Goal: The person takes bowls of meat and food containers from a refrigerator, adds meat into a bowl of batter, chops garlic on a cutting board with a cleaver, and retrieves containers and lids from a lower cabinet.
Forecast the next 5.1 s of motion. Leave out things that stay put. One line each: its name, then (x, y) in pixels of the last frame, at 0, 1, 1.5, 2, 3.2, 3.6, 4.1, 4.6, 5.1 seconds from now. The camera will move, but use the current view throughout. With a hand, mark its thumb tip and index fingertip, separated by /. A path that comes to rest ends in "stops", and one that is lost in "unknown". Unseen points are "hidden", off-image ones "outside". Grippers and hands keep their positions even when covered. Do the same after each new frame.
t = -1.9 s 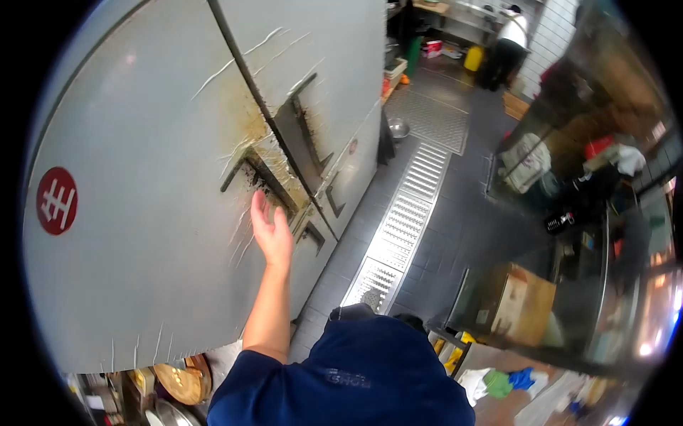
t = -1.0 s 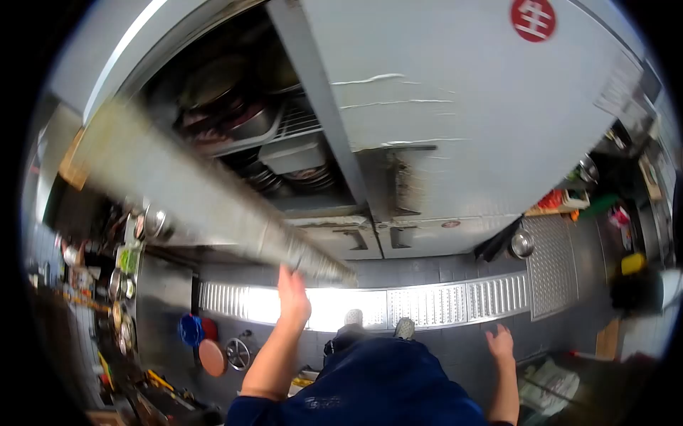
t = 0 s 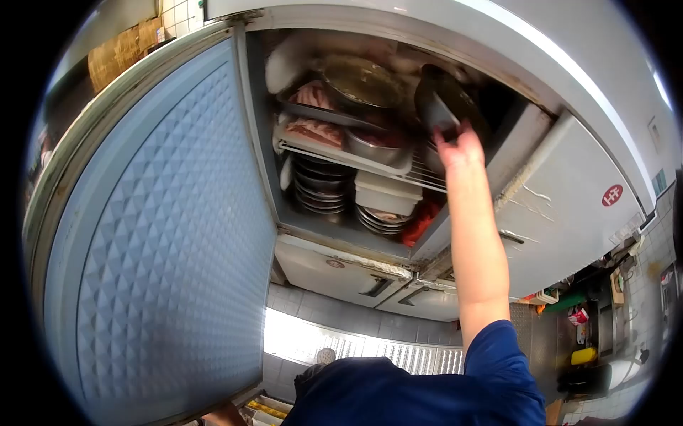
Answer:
steel bowl of yellow batter: (450, 104) (404, 293) (446, 328) (447, 342) (437, 325) (425, 315) (434, 320) (427, 325) (425, 334)
steel bowl with raw chicken leg: (446, 142) (446, 142) (446, 142) (454, 137) (367, 249) (371, 274) (393, 297) (342, 368) outside
left hand: (197, 385)/(197, 379) (295, 340)/(300, 342) (398, 222)/(397, 218) (440, 133)/(433, 129) (328, 262)/(331, 261) (334, 289)/(338, 287) (358, 304)/(363, 301) (332, 384)/(334, 386) outside
right hand: (465, 120)/(457, 116) (425, 327)/(420, 325) (452, 359)/(450, 355) (446, 378)/(444, 372) (451, 359)/(448, 355) (443, 354)/(439, 349) (443, 356)/(440, 349) (456, 345)/(450, 336) (459, 348)/(451, 338)

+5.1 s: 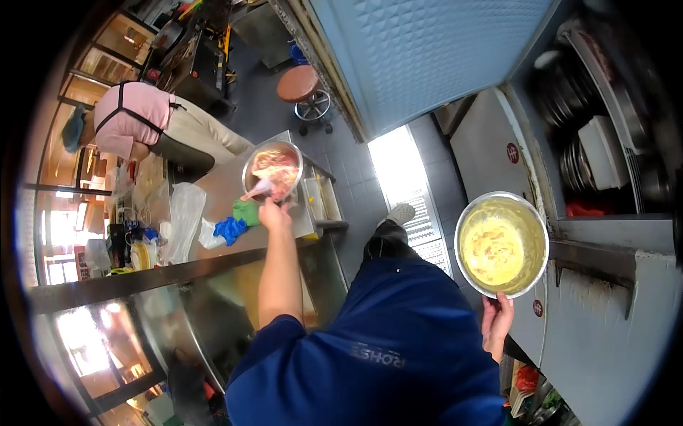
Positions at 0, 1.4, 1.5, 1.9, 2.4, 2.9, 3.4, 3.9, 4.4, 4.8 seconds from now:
steel bowl of yellow batter: (502, 245) (498, 252) (498, 250) (501, 267) (499, 288) (483, 294) (488, 287) (490, 286) (498, 277) (500, 276)
steel bowl with raw chicken leg: (272, 173) (265, 154) stops
shallow batter-coated steel bowl: (615, 54) (615, 54) (615, 54) (615, 54) (615, 54) (615, 54) (615, 54) (616, 51) hidden (658, 135)
left hand: (272, 196)/(271, 195) (377, 240)/(374, 240) (393, 231)/(392, 232) (381, 217)/(384, 215) (627, 158)/(633, 140) (623, 161)/(630, 152) (629, 155)/(638, 142) (616, 61)/(611, 41) (660, 121)/(651, 102) (657, 126)/(648, 108)
right hand: (501, 293)/(505, 281) (489, 296)/(492, 287) (484, 295)/(488, 286) (476, 303)/(480, 298) (464, 309)/(469, 308) (444, 310)/(452, 311) (451, 304)/(457, 304) (454, 305)/(460, 304) (462, 297)/(469, 296) (464, 296)/(470, 296)

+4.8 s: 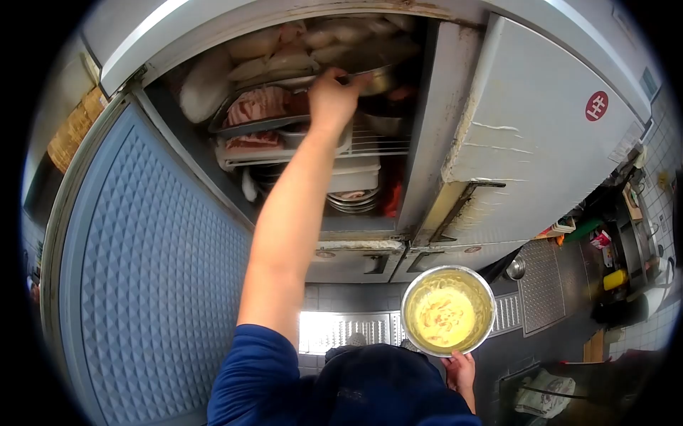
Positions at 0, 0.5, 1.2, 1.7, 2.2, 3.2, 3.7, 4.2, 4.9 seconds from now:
steel bowl of yellow batter: (448, 310) (452, 306) (451, 310) (422, 306) (410, 299) (398, 317) (364, 422) outside outside
shallow batter-coated steel bowl: (371, 66) (307, 74) (258, 79) (246, 81) (248, 71) hidden hidden hidden (266, 81)
left hand: (367, 78)/(344, 78) (305, 89)/(280, 89) (260, 104)/(242, 99) (247, 107)/(228, 106) (256, 95)/(237, 92) (292, 186)/(260, 170) outside outside (277, 263)/(245, 246)
right hand: (455, 351)/(457, 341) (458, 346)/(458, 337) (456, 350)/(457, 339) (438, 348)/(437, 340) (431, 341)/(429, 332) (440, 335)/(435, 326) (398, 386)/(391, 386) outside (344, 193)/(337, 180)

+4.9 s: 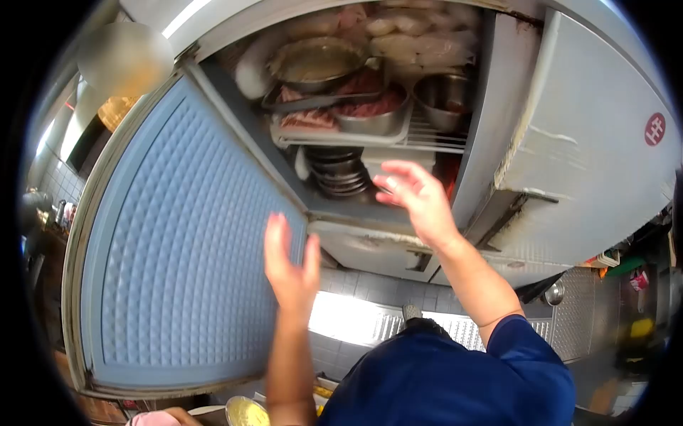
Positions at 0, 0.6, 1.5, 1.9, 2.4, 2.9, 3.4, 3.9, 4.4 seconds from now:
shallow batter-coated steel bowl: (317, 64) (320, 43) (310, 45) (313, 43) (310, 41) (314, 41) (403, 37) (445, 82) (445, 82)
small piece of raw meat: hidden (351, 61) (344, 53) (343, 50) hidden hidden hidden hidden hidden
left hand: (311, 242)/(282, 220) (312, 58)/(296, 66) (298, 41)/(287, 57) (296, 37)/(294, 53) (296, 38)/(287, 53) (301, 40)/(292, 56) (407, 49)/(377, 39) (413, 117)/(394, 83) (334, 103)/(311, 97)
right hand: (387, 183)/(383, 169) (398, 61)/(398, 58) (340, 43)/(341, 48) (342, 36)/(339, 41) (351, 64)/(353, 44) (347, 50)/(345, 51) (344, 105)/(350, 79) (394, 189)/(392, 165) (376, 129)/(391, 103)

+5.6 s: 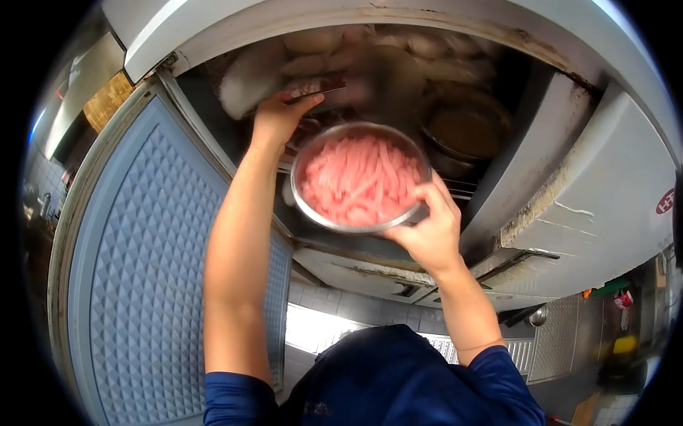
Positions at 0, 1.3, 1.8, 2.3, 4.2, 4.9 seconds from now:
steel bowl with raw chicken leg: hidden hidden hidden outside (377, 308) (421, 274)
metal tray of sliced pork: (326, 87) (338, 127) (338, 127) (338, 127) (338, 127) (350, 125)
steel bowl of pink meat strips: (361, 178) (369, 298) (311, 412) outside outside outside
left hand: (318, 99)/(304, 101) (310, 307)/(279, 293) outside outside outside (344, 159)/(340, 145)
right hand: (378, 224)/(409, 201) (407, 311)/(412, 295) (344, 410)/(334, 396) outside (417, 313)/(410, 308) (470, 296)/(461, 287)

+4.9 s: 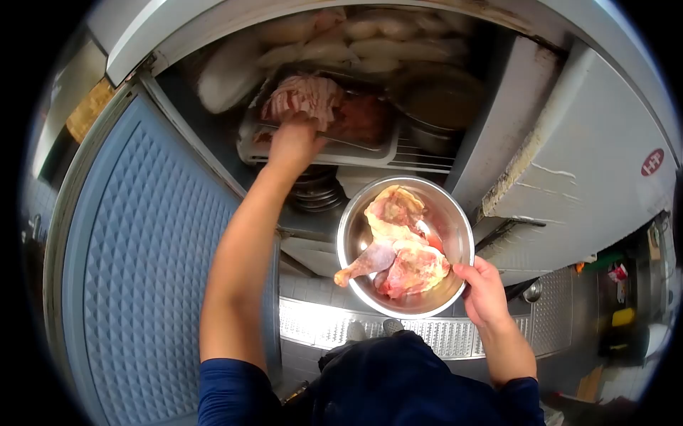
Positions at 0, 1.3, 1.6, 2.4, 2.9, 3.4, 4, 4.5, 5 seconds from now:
grey refrigerator door with blue lining: (149, 272) (149, 272) (149, 272) (205, 289) (166, 310) (165, 304) (174, 324) (361, 126) (361, 126)
steel bowl with raw chicken leg: (406, 247) (355, 140) (355, 140) (355, 140) (355, 140) (355, 140) (355, 140) hidden hidden
metal tray of sliced pork: (326, 109) (313, 104) (313, 104) (313, 104) (313, 104) (313, 104) (313, 104) hidden hidden
white lidded plastic container: (357, 178) (357, 178) (357, 178) (357, 178) (373, 178) (366, 192) (424, 382) (368, 381) (186, 261)
left hand: (322, 141)/(317, 128) (315, 295)/(272, 287) outside (383, 402)/(306, 407) (259, 424)/(231, 423) outside/(220, 424) outside/(251, 425) outside/(303, 424) (264, 405)/(264, 403)
right hand: (457, 266)/(447, 258) (390, 245)/(391, 223) (395, 329)/(390, 312) (402, 384)/(372, 373) (403, 168)/(398, 167) (388, 186)/(384, 183) (449, 385)/(443, 373) (401, 383)/(395, 365) (197, 263)/(200, 250)

